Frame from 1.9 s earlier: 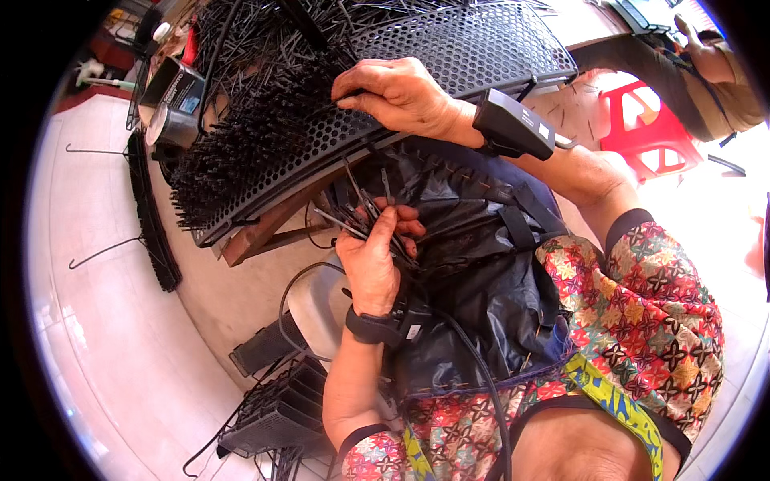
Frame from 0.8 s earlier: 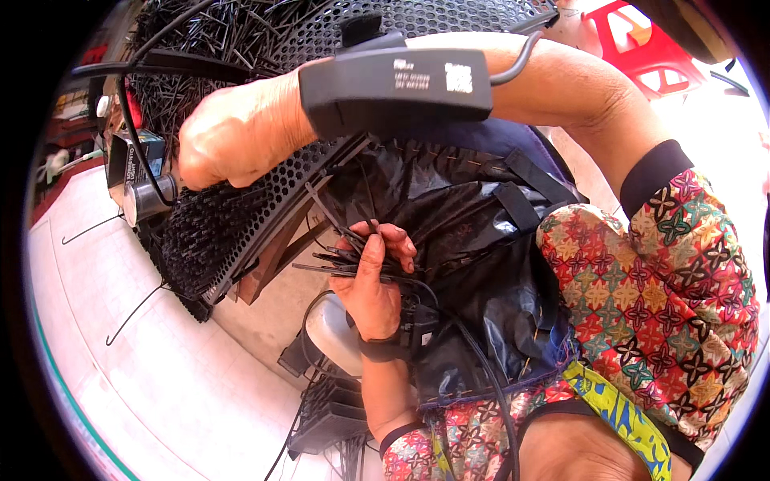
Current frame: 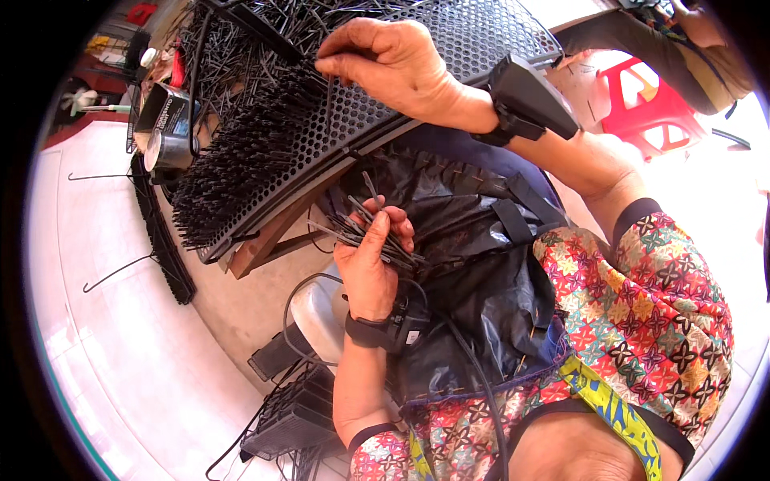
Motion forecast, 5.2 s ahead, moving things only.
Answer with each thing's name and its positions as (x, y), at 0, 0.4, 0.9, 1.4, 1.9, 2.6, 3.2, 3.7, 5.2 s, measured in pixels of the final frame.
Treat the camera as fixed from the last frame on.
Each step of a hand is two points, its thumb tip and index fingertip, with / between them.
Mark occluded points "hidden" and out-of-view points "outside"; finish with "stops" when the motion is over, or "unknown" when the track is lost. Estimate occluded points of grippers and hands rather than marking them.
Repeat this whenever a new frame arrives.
small bundle of black sticks: (371, 236) (375, 235) (364, 227) (378, 224) (403, 239) (370, 229) (364, 230) (374, 232) (365, 233)
thin black stick: hidden hidden (367, 179) (403, 188) (339, 69) hidden hidden hidden hidden
left hand: (382, 215)/(381, 202) (385, 211)/(384, 196) (376, 200)/(382, 193) (395, 202)/(400, 196) (422, 230)/(426, 217) (378, 217)/(384, 205) (371, 217)/(375, 201) (382, 220)/(388, 206) (375, 220)/(383, 215)
right hand: (322, 67)/(318, 57) (298, 94)/(289, 83) (337, 159)/(341, 148) (389, 152)/(393, 154) (337, 45)/(340, 43) (290, 67)/(288, 59) (315, 84)/(320, 78) (362, 204)/(372, 198) (323, 70)/(318, 60)

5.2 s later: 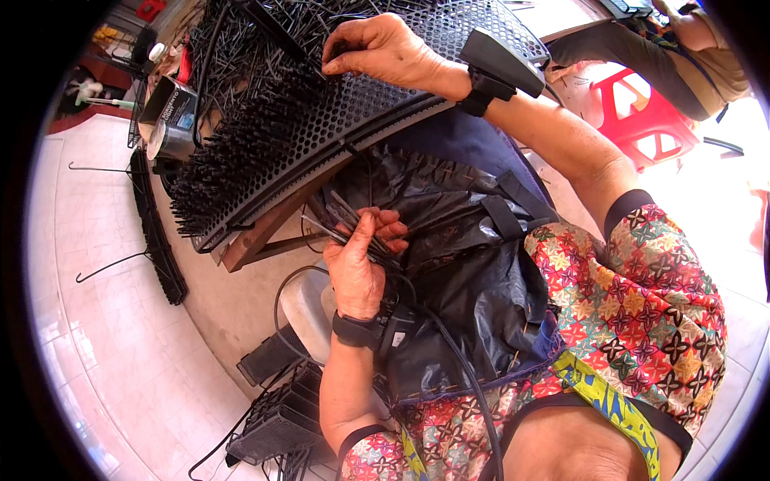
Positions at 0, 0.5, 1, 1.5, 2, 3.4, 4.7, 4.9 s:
small bundle of black sticks: (356, 228) (357, 229) (358, 228) (366, 229) (374, 237) (362, 236) (370, 239) (368, 239)
left hand: (367, 215)/(375, 211) (367, 215)/(375, 211) (366, 215)/(376, 211) (383, 217)/(392, 208) (392, 218)/(405, 205) (373, 211)/(382, 204) (376, 216)/(386, 201) (369, 215)/(381, 202)
right hand: (324, 68)/(319, 59) (300, 86)/(304, 75) (294, 89)/(297, 81) (307, 113)/(314, 86) (381, 212)/(390, 212) (277, 110)/(287, 98) (302, 119)/(311, 107) (308, 158)/(329, 140)

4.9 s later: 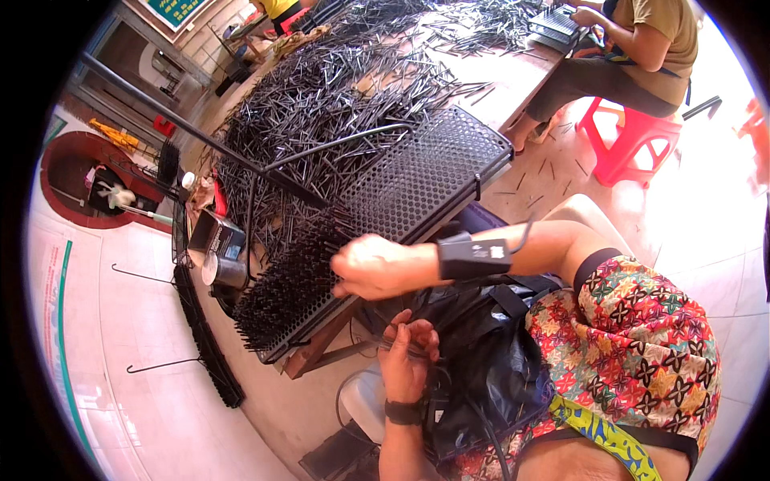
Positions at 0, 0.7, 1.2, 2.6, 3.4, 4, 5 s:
small bundle of black sticks: (402, 344) (394, 337) (395, 337) (386, 342) (389, 343) (393, 341) (402, 339)
left hand: (399, 326)/(408, 312) (407, 322)/(411, 318) (404, 319)/(414, 310) (386, 321)/(398, 309) (391, 320)/(403, 309) (395, 320)/(408, 308) (414, 319)/(420, 311)
right hand: (344, 289)/(357, 273) (344, 226)/(340, 212) (332, 248)/(325, 239) (323, 236)/(324, 226) (306, 266)/(306, 256) (350, 292)/(354, 269) (334, 216)/(327, 202)

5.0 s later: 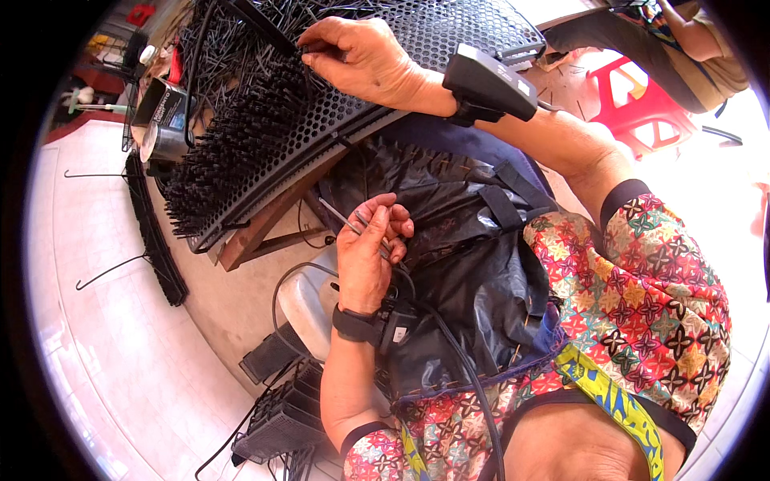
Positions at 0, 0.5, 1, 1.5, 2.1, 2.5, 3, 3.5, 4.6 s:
left hand: (381, 207)/(390, 199) (387, 214)/(388, 191) (407, 216)/(411, 199) (402, 213)/(407, 198) (399, 216)/(403, 198) (406, 214)/(396, 189) (404, 214)/(396, 191) (393, 215)/(382, 186) (393, 13)/outside
right hand: (307, 61)/(302, 44) (326, 147)/(331, 129) (340, 142)/(339, 137) (277, 108)/(269, 95) (339, 212)/(336, 199) (276, 99)/(274, 82) (296, 146)/(284, 138) (432, 146)/(424, 128) (513, 225)/(483, 176)

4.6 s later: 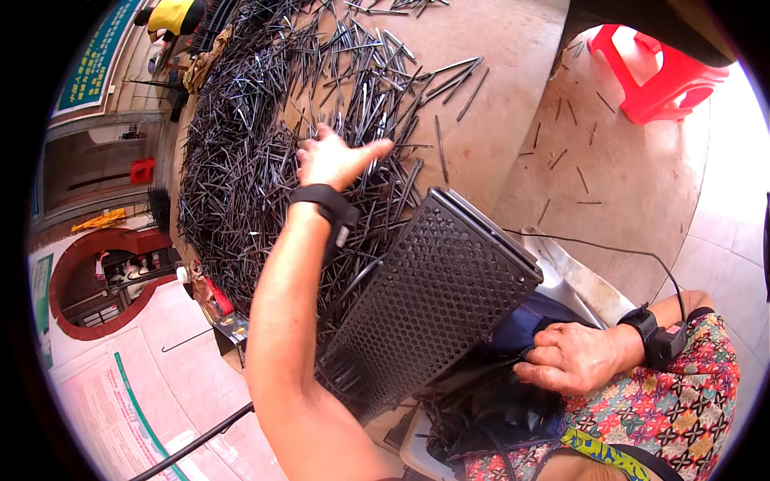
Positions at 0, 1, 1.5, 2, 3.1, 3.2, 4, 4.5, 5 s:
large bundle of black sticks: hidden hidden hidden (336, 176) (351, 175) (346, 174) (244, 166) (236, 200) (215, 206)
left hand: (384, 150)/(315, 127) (344, 205)/(322, 164) (334, 185)/(310, 163) (334, 205)/(315, 158) (364, 201)/(328, 164) (366, 201)/(334, 168) (269, 174)/(250, 165) (224, 180)/(225, 176) (218, 182)/(220, 180)
right hand: (548, 383)/(524, 365) (553, 383)/(527, 360) (548, 366)/(530, 346) (548, 368)/(530, 349) (557, 370)/(536, 349) (555, 367)/(534, 347) (388, 125)/(401, 94) (265, 183)/(273, 132) (255, 234)/(242, 198)

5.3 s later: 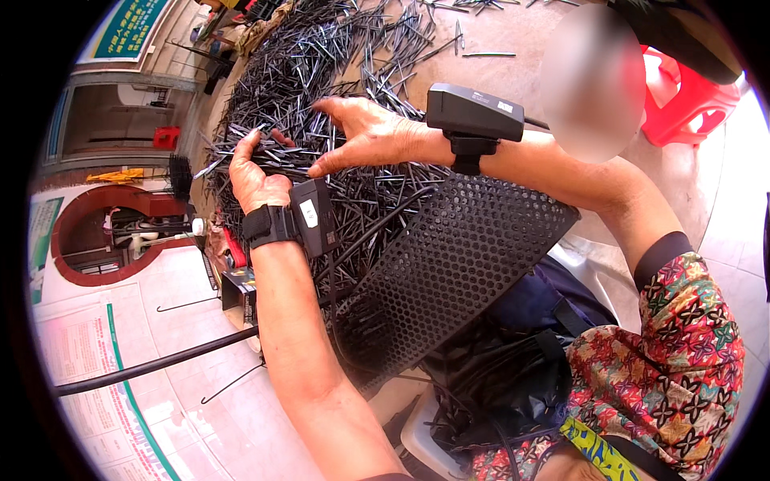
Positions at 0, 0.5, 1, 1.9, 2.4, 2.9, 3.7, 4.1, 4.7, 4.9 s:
large bundle of black sticks: (269, 156) (276, 148) (282, 146) (286, 121) (392, 272) (446, 315) (456, 322) (441, 334) (425, 350) (430, 351)
thin black stick: hidden hidden hidden hidden hidden (474, 302) (414, 264) hidden hidden hidden
left hand: (257, 128)/(256, 130) (249, 120)/(257, 123) (262, 121)/(268, 121) (283, 100)/(295, 93) (449, 298)/(424, 259) (471, 323)/(457, 301) (484, 335)/(463, 308) (470, 343)/(445, 314) (450, 356)/(422, 326) (455, 358)/(427, 329)
right hand: (311, 174)/(319, 98) (322, 162)/(334, 167) (393, 86)/(390, 87) (333, 136)/(320, 109) (439, 265)/(428, 230) (466, 294)/(465, 292) (409, 251)/(402, 239) (399, 265)/(390, 259) (483, 291)/(485, 275) (491, 288)/(488, 272)

